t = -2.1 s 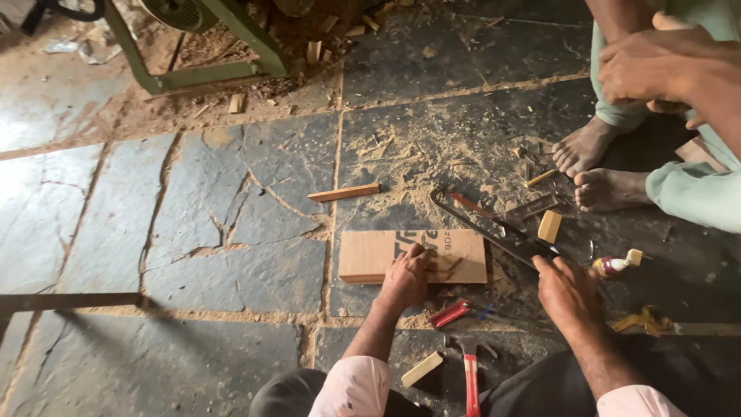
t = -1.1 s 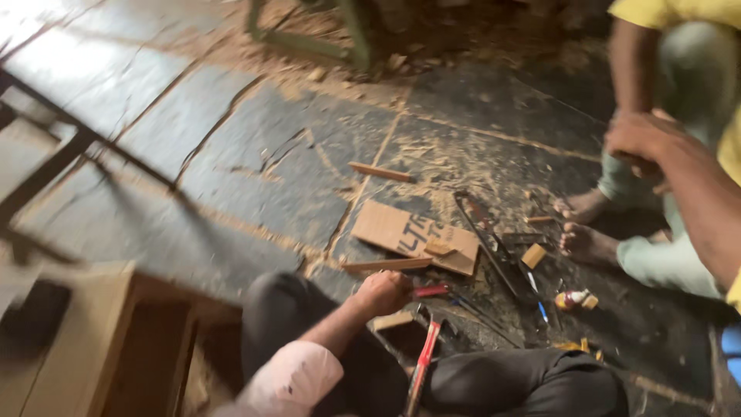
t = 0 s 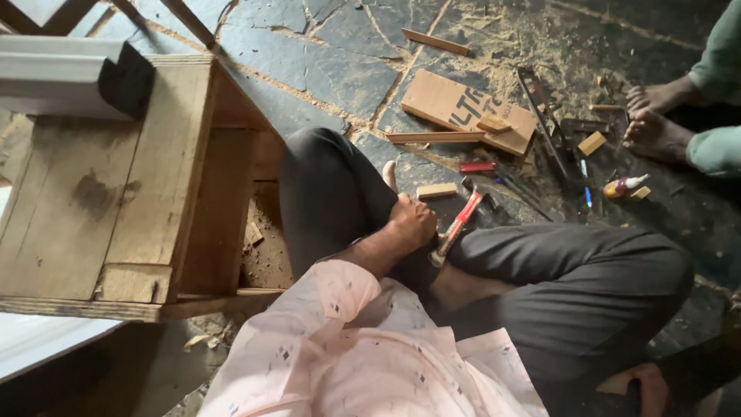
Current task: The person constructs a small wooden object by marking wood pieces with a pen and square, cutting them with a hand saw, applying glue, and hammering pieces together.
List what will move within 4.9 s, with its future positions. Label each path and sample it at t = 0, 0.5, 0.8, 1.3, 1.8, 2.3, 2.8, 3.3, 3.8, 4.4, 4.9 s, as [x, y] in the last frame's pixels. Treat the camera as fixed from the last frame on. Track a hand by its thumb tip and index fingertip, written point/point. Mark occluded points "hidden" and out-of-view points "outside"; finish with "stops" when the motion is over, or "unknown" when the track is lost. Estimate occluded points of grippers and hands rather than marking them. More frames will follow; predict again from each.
pale wooden block with nails: [437, 190] [452, 194] [438, 207] [512, 121] [485, 93] [450, 104] [453, 104] [453, 106] [456, 99] [473, 115] [495, 87]
short tan wooden block: [592, 142] [592, 142] [592, 142] [592, 142] [612, 158] [523, 123] [509, 134] [509, 129] [510, 130] [527, 184] [506, 215]
left hand: [429, 226]/[426, 226] [438, 205]/[437, 200] [445, 204]/[440, 200] [492, 139]/[496, 133] [471, 119]/[479, 98] [492, 110]/[496, 87] [499, 116]/[501, 115] [498, 119]/[505, 113] [495, 124]/[504, 114] [456, 125]/[467, 112] [477, 98]/[477, 97]
right hand: [457, 256]/[455, 241] [489, 216]/[484, 203] [626, 135]/[623, 125] [634, 119]/[641, 114] [596, 159]/[621, 161] [536, 131]/[530, 129] [517, 133]/[514, 132] [520, 134]/[519, 125] [514, 139]/[521, 123] [533, 185]/[534, 176] [505, 217]/[511, 215]

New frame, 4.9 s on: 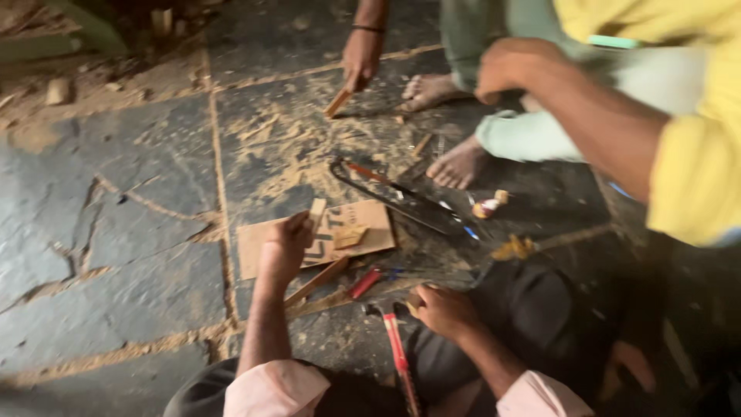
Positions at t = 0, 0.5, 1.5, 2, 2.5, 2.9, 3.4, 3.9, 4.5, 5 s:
pale wooden block with nails: [316, 215] [397, 273] [406, 285] [404, 285] [402, 288] [387, 284] [372, 277] [383, 274] [400, 286] [405, 284]
short tan wooden block: [415, 303] [425, 287] [425, 287] [425, 287] [425, 287] [425, 287] [425, 287] [425, 287] [425, 287] hidden
yellow and grey pincers: [513, 248] [513, 248] [513, 248] [513, 248] [513, 248] [513, 248] [502, 251] [513, 265] [536, 297] [414, 302]
left hand: [308, 228]/[307, 222] [392, 289]/[388, 280] [390, 293]/[404, 284] [402, 292]/[403, 290] [401, 296]/[399, 296] [374, 275]/[397, 280] [354, 263]/[371, 259] [368, 260]/[381, 253] [387, 264]/[397, 258] [386, 256]/[416, 249]
right hand: [415, 308]/[417, 297] [400, 301]/[399, 285] [400, 311]/[415, 279] [410, 310]/[402, 291] [405, 312]/[396, 303] [414, 290]/[389, 300] [517, 254]/[494, 243] [477, 238]/[464, 220] [509, 240]/[512, 220] [441, 293]/[415, 252]

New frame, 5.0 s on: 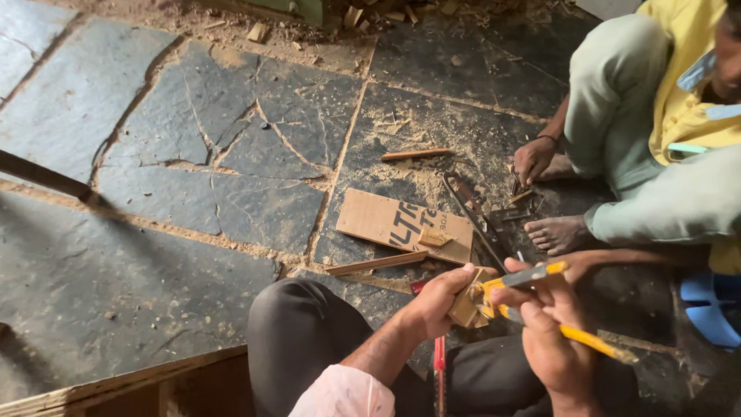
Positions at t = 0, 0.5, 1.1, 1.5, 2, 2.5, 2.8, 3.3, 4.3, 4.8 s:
pale wooden block with nails: [470, 298] [470, 314] [470, 310] [471, 320] [474, 314] [465, 314] [468, 314] [473, 312] [468, 320] [476, 327]
yellow and grey pincers: [521, 295] [516, 314] [510, 303] [513, 314] [567, 311] [510, 305] [510, 314] [546, 314] [508, 316] [533, 308]
left hand: [467, 264]/[494, 273] [478, 270]/[499, 288] [474, 270]/[495, 286] [480, 276]/[495, 298] [479, 281]/[491, 307] [467, 269]/[486, 299] [464, 267]/[487, 299] [477, 278]/[488, 311] [464, 268]/[488, 307] [479, 282]/[495, 306]
right hand: [532, 308]/[523, 264] [542, 320]/[527, 311] [552, 314]/[548, 271] [566, 314]/[535, 301] [627, 289]/[605, 283] [545, 319]/[547, 277] [551, 325]/[530, 301] [660, 296]/[601, 309] [552, 328]/[527, 305] [624, 276]/[583, 284]

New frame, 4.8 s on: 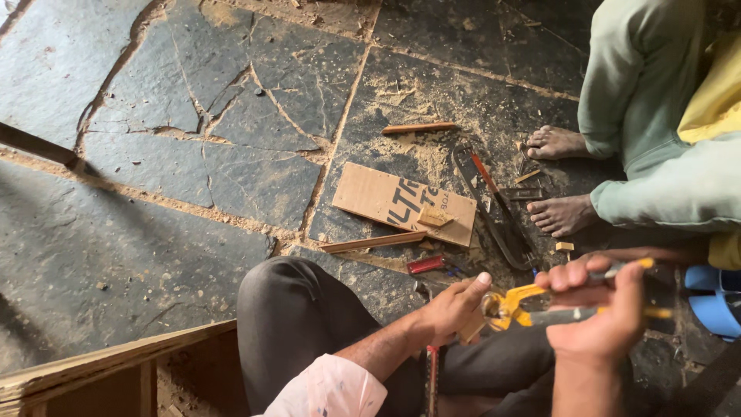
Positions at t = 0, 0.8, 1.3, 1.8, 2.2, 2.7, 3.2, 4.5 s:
pale wooden block with nails: [476, 319] [454, 275] [456, 283] [456, 289] [453, 281] [461, 291] [447, 285] [393, 192]
yellow and grey pincers: [538, 303] [519, 301] [511, 295] [505, 269] [509, 280] [513, 291] [513, 275] [511, 317]
red-handled claw hammer: [432, 353] [432, 353] [432, 353] [432, 353] [432, 353] [432, 353] [432, 353] [453, 275]
left hand: [482, 273]/[497, 298] [443, 246]/[461, 253] [442, 248]/[473, 263] [448, 255]/[461, 267] [442, 249]/[456, 262] [455, 258]/[466, 274] [440, 252]/[456, 270] [398, 204]/[392, 183]
right hand: [638, 274]/[592, 281] [590, 297]/[593, 269] [580, 315]/[574, 290] [596, 236]/[559, 231] [584, 280]/[592, 243] [608, 290]/[569, 281] [605, 248]/[570, 238] [443, 321]/[443, 299]

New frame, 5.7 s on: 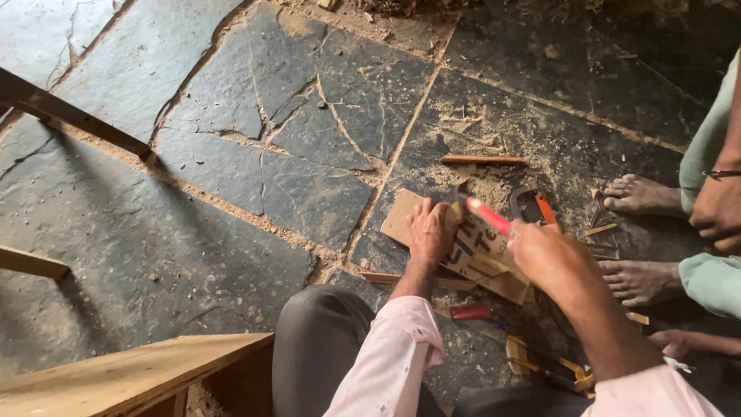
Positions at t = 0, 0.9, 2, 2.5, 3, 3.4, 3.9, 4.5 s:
pale wooden block with nails: [449, 217] [453, 216] [440, 218] [426, 216] [419, 206] stops
red-handled claw hammer: [496, 220] [482, 198] [508, 289] [482, 306] [442, 208] [435, 199] [443, 237] [447, 248]
left hand: [457, 218]/[447, 208] [455, 226]/[446, 213] [433, 234]/[433, 214] [434, 229]/[414, 217] [428, 220]/[410, 209] [425, 220]/[407, 208] [427, 217]/[411, 210] [428, 222]/[412, 212]
right hand: [510, 229]/[515, 227] [502, 238]/[510, 223] [489, 317]/[498, 309] [479, 332]/[473, 320] [469, 247]/[478, 217] [469, 247]/[475, 217] [473, 267]/[480, 241] [468, 275]/[480, 249]

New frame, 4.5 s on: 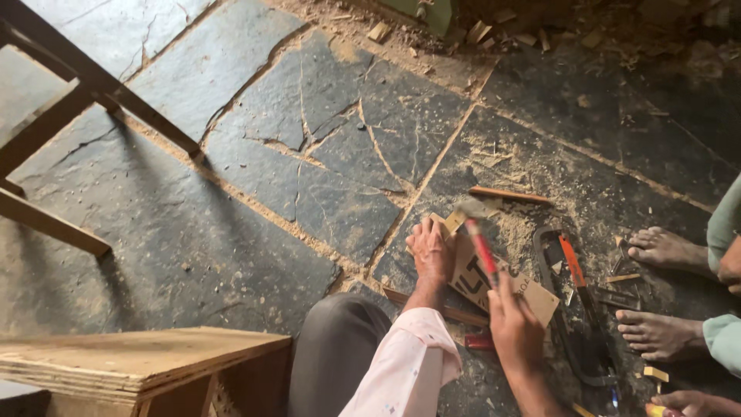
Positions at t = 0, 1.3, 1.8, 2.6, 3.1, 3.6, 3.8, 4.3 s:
pale wooden block with nails: [450, 225] [450, 223] [498, 230] [505, 338] [512, 349] [521, 376] [524, 382] [501, 341]
yellow and grey pincers: outside outside outside outside [588, 388] [596, 416] [585, 378] [559, 352]
red-handled claw hammer: [484, 253] [480, 257] outside stops
left hand: [456, 237]/[441, 225] [454, 239]/[438, 224] [493, 241]/[488, 209] [502, 301]/[532, 311] [507, 307]/[535, 331] [520, 336]/[535, 360] [528, 343]/[538, 375] [506, 345]/[512, 347]
right hand: [493, 289]/[508, 266] [482, 301]/[493, 286] outside outside/[688, 403] outside/[692, 376] outside/[660, 405] [710, 334]/[652, 332] [548, 354]/[562, 363]

